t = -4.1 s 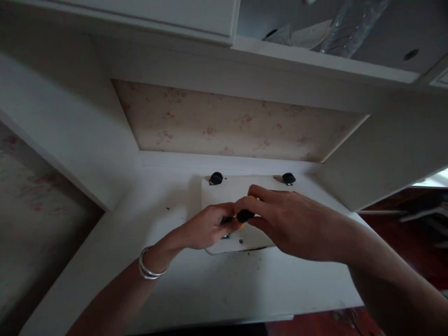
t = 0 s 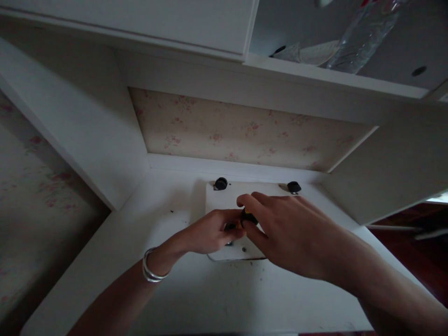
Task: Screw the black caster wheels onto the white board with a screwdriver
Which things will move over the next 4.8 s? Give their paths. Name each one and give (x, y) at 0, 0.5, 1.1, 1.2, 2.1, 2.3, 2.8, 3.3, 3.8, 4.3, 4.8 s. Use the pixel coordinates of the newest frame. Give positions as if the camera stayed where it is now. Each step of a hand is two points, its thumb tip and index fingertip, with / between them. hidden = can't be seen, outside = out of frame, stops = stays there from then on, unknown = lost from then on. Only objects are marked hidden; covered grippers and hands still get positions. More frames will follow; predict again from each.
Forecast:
yellow and black screwdriver: (246, 219) (248, 218) (248, 221) (248, 218) (245, 222) (247, 222) (260, 224) (270, 238) (261, 232) (252, 212) (237, 212)
small dark screw: hidden hidden hidden hidden hidden hidden hidden (225, 250) (213, 245) hidden hidden
left hand: (245, 234)/(247, 236) (245, 235)/(248, 236) (251, 237)/(249, 227) (251, 239)/(252, 231) (252, 240)/(250, 231) (247, 239)/(248, 241) (225, 229)/(227, 232) (223, 257)/(227, 248) (210, 250)/(214, 248) (180, 215)/(183, 216) (178, 211)/(183, 214)
right hand: (245, 216)/(248, 217) (241, 217)/(250, 211) (243, 217)/(248, 212) (241, 214)/(253, 209) (246, 216)/(252, 214) (244, 224)/(251, 217) (262, 219)/(266, 218) (279, 235)/(280, 227) (270, 229)/(271, 223) (256, 212)/(261, 207) (239, 205)/(245, 203)

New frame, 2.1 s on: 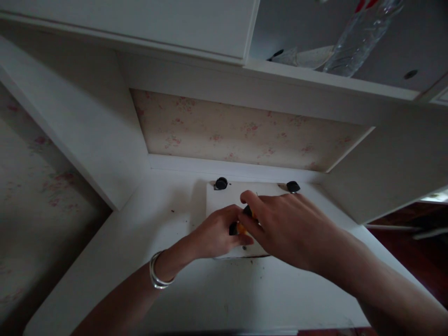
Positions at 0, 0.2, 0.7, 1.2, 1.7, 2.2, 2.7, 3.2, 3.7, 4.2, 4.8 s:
yellow and black screwdriver: (245, 219) (247, 219) (260, 221) (269, 234) (261, 229) (252, 210) (237, 210) (223, 208) (216, 209) (215, 205) (208, 199)
small dark screw: hidden hidden hidden (226, 247) (214, 243) hidden hidden hidden (174, 209) stops
left hand: (252, 237)/(250, 229) (247, 236)/(248, 239) (225, 227)/(227, 230) (224, 255)/(227, 246) (211, 248)/(215, 246) (180, 215)/(184, 216) (178, 211)/(183, 214) (199, 214)/(204, 209) (222, 222)/(228, 210) (218, 218)/(227, 207) (213, 211)/(213, 205)
right hand: (246, 214)/(252, 212) (244, 221)/(251, 215) (262, 216)/(265, 215) (278, 231)/(278, 224) (269, 225)/(270, 220) (255, 209)/(261, 205) (240, 203)/(245, 202) (221, 201)/(226, 204) (214, 202)/(220, 203) (214, 200)/(220, 201) (203, 200)/(208, 192)

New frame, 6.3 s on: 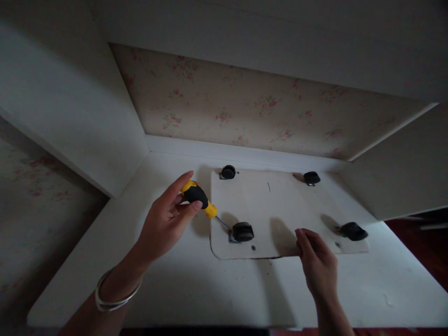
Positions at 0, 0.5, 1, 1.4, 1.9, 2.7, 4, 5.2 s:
yellow and black screwdriver: (202, 202) (199, 201) (201, 203) (199, 205) (200, 205) (205, 193) (206, 196) (220, 197)
left hand: (198, 203)/(191, 174) (193, 201)/(190, 175) (195, 202)/(186, 176) (198, 201)/(189, 182) (198, 197)/(191, 176) (206, 175)/(198, 177) (209, 186)/(204, 177) (217, 229)/(221, 229)
right hand: (297, 232)/(295, 233) (296, 232)/(294, 234) (295, 231)/(293, 234) (294, 231)/(293, 234) (294, 232)/(293, 235) (293, 231)/(292, 235) (208, 209)/(184, 166) (218, 197)/(215, 165)

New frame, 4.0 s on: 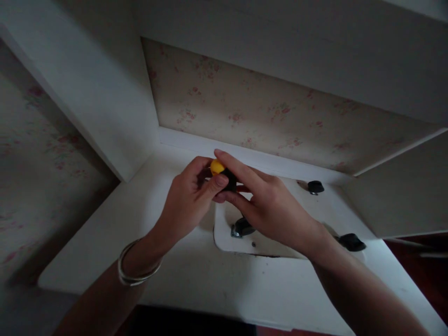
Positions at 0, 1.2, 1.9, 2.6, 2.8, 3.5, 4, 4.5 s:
yellow and black screwdriver: (225, 182) (232, 188) (234, 187) (228, 191) (223, 194) stops
left hand: (230, 173)/(221, 167) (222, 221)/(224, 222) (222, 220)/(224, 221) (222, 220)/(225, 224) stops
right hand: (225, 194)/(212, 152) (231, 188)/(231, 159) (233, 187)/(234, 159) (225, 192)/(223, 167) (225, 200)/(215, 173) (219, 188)/(216, 170) (220, 180)/(214, 169) (223, 182)/(212, 160)

